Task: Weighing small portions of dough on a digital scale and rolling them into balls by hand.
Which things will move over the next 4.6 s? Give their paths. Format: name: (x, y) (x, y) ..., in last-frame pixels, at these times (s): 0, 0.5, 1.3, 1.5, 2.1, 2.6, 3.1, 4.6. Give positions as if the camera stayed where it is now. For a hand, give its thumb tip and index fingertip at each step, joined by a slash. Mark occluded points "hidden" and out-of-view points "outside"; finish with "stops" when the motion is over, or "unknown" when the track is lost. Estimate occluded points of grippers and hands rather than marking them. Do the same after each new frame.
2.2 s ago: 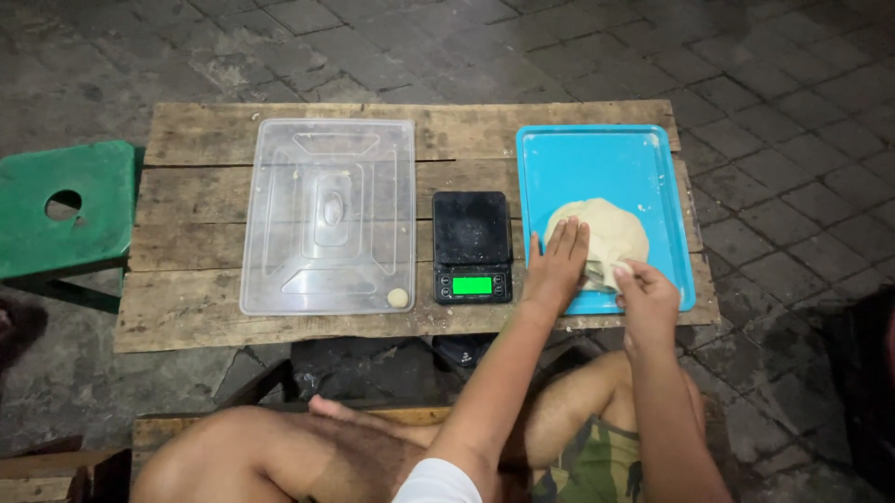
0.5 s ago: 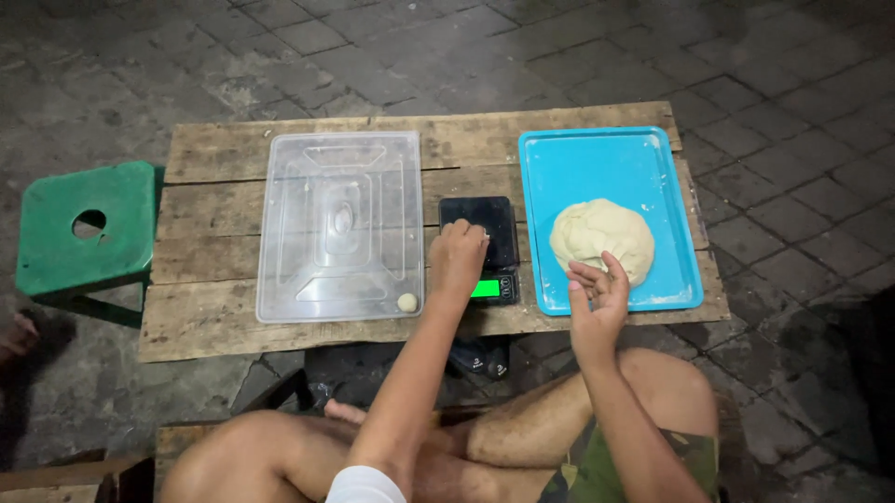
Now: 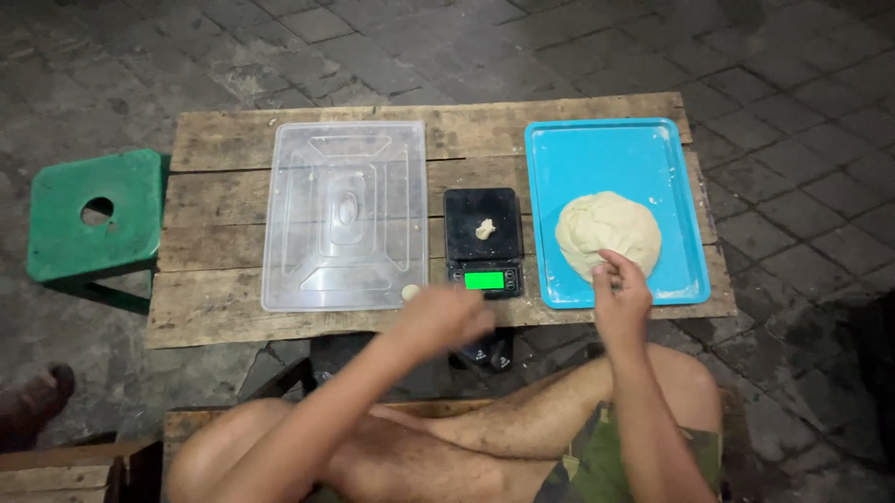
tiny pinch of dough: hidden hidden hidden (619, 257) (525, 263) (505, 302) (483, 344) hidden
left hand: (485, 319)/(468, 311) (490, 445)/(479, 420) (481, 442)/(475, 415) (481, 441)/(474, 415) (478, 417)/(471, 394) (462, 346)/(465, 338) (479, 346)/(477, 342) (488, 226)/(481, 232)
right hand: (599, 268)/(607, 253) (598, 263)/(611, 235) (609, 259)/(613, 260) (622, 258)/(624, 258) (543, 278)/(529, 260) (476, 369)/(455, 343) (487, 355)/(508, 324) (552, 292)/(603, 259)

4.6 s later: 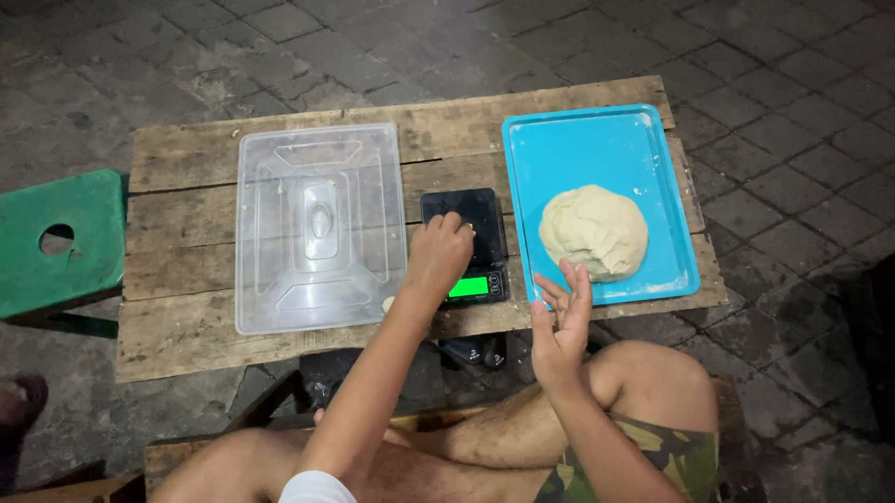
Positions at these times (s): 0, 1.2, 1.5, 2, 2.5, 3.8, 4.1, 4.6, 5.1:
left hand: (467, 233)/(460, 240) (478, 467)/(478, 453) (494, 463)/(501, 450) stops
right hand: (535, 303)/(585, 266) (630, 275)/(634, 265) (615, 274)/(622, 261) (589, 266)/(601, 241) (582, 254)/(588, 241) (463, 238)/(463, 234) (463, 236)/(470, 230) (558, 247)/(567, 222) (581, 252)/(585, 239)

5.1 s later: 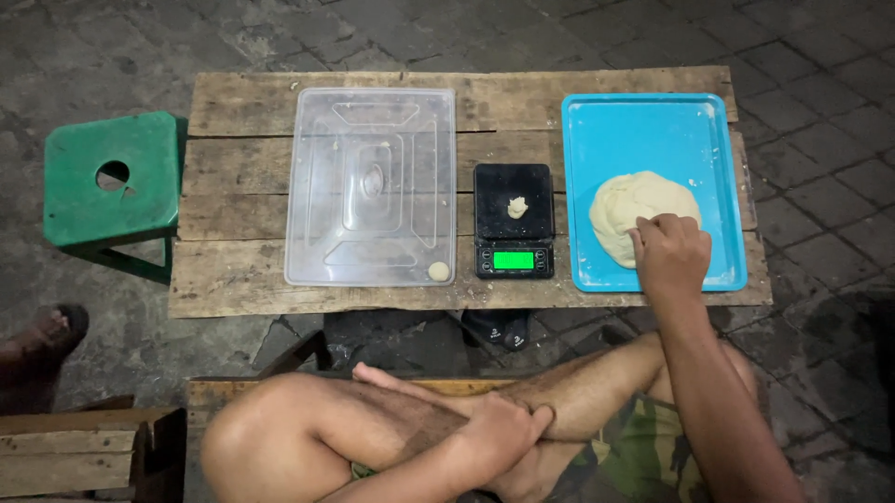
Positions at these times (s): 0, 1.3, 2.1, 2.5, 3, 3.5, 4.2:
right hand: (633, 235)/(640, 222) (516, 228)/(517, 205) (583, 215)/(590, 204) (635, 234)/(639, 225) (636, 236)/(643, 229) (659, 230)/(652, 221) (639, 238)/(644, 232)

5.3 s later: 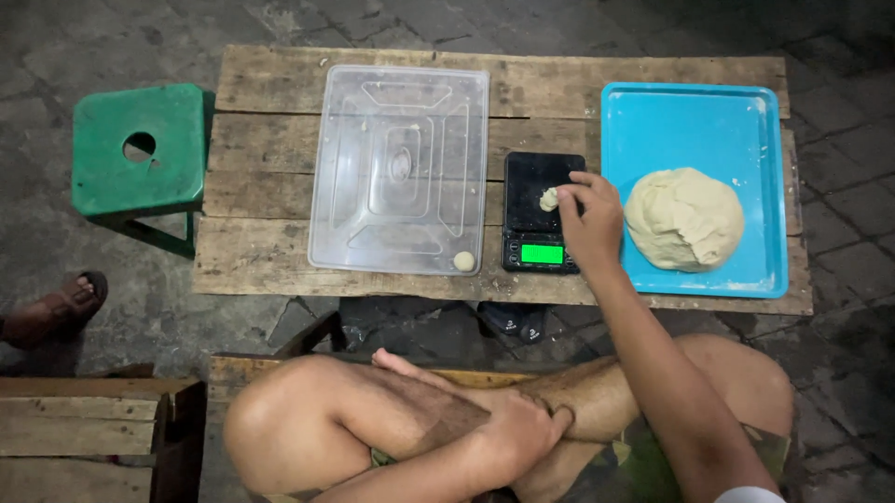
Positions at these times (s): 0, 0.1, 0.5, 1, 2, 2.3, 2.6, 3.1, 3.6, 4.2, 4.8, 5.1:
right hand: (563, 192)/(557, 191) (567, 192)/(560, 191) (551, 199)/(556, 198) (548, 204)/(548, 201) (699, 231)/(708, 235) (702, 226)/(707, 230) (706, 221)/(707, 220) (660, 232)/(666, 228) (657, 203)/(655, 200) (545, 200)/(554, 197) (682, 221)/(694, 213) (693, 225)/(703, 230)

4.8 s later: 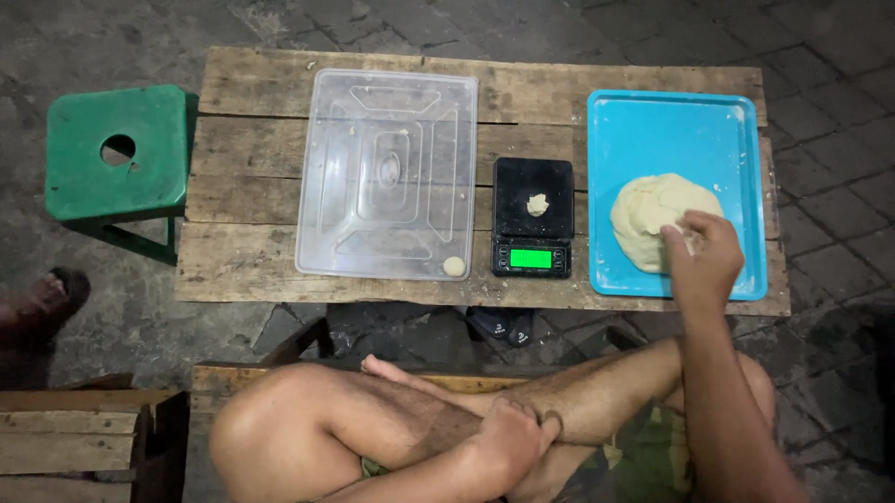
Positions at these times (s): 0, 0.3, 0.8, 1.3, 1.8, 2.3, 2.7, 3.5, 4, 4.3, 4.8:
left hand: (537, 435)/(545, 414) (532, 438)/(547, 413) (531, 434)/(547, 413) (533, 437)/(547, 414) (532, 437)/(546, 416) (533, 437)/(547, 414) (533, 438)/(549, 414) (538, 204)/(540, 192) (534, 204)/(534, 212) (548, 203)/(546, 173) (520, 192)/(519, 168)
right hand: (667, 227)/(679, 219) (678, 230)/(687, 235) (681, 227)/(678, 228) (670, 231)/(683, 225) (665, 230)/(667, 218) (645, 230)/(646, 225) (621, 225)/(622, 210) (546, 199)/(546, 200) (573, 196)/(576, 199) (654, 211)/(653, 213) (692, 220)/(693, 211)

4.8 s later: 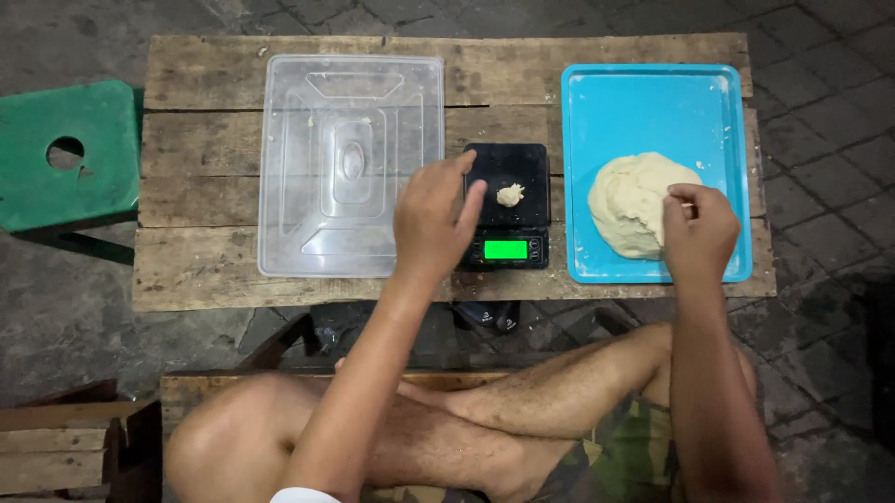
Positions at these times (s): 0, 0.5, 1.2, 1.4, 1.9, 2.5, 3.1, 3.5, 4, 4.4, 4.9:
left hand: (481, 184)/(478, 158) (436, 164)/(438, 165) (444, 164)/(446, 165) (445, 164)/(447, 164) (453, 169)/(453, 168) (451, 170)/(454, 171) (441, 160)/(444, 158) (442, 159)/(444, 158) (455, 168)/(458, 165) (472, 183)/(476, 176) (500, 228)/(513, 211)
right hand: (671, 203)/(672, 193) (677, 207)/(681, 201) (670, 210)/(675, 205) (668, 210)/(673, 203) (692, 204)/(688, 205) (693, 205)/(693, 188) (512, 214)/(520, 186) (510, 190)/(513, 173) (505, 215)/(511, 195) (509, 218)/(523, 207) (545, 214)/(551, 203)

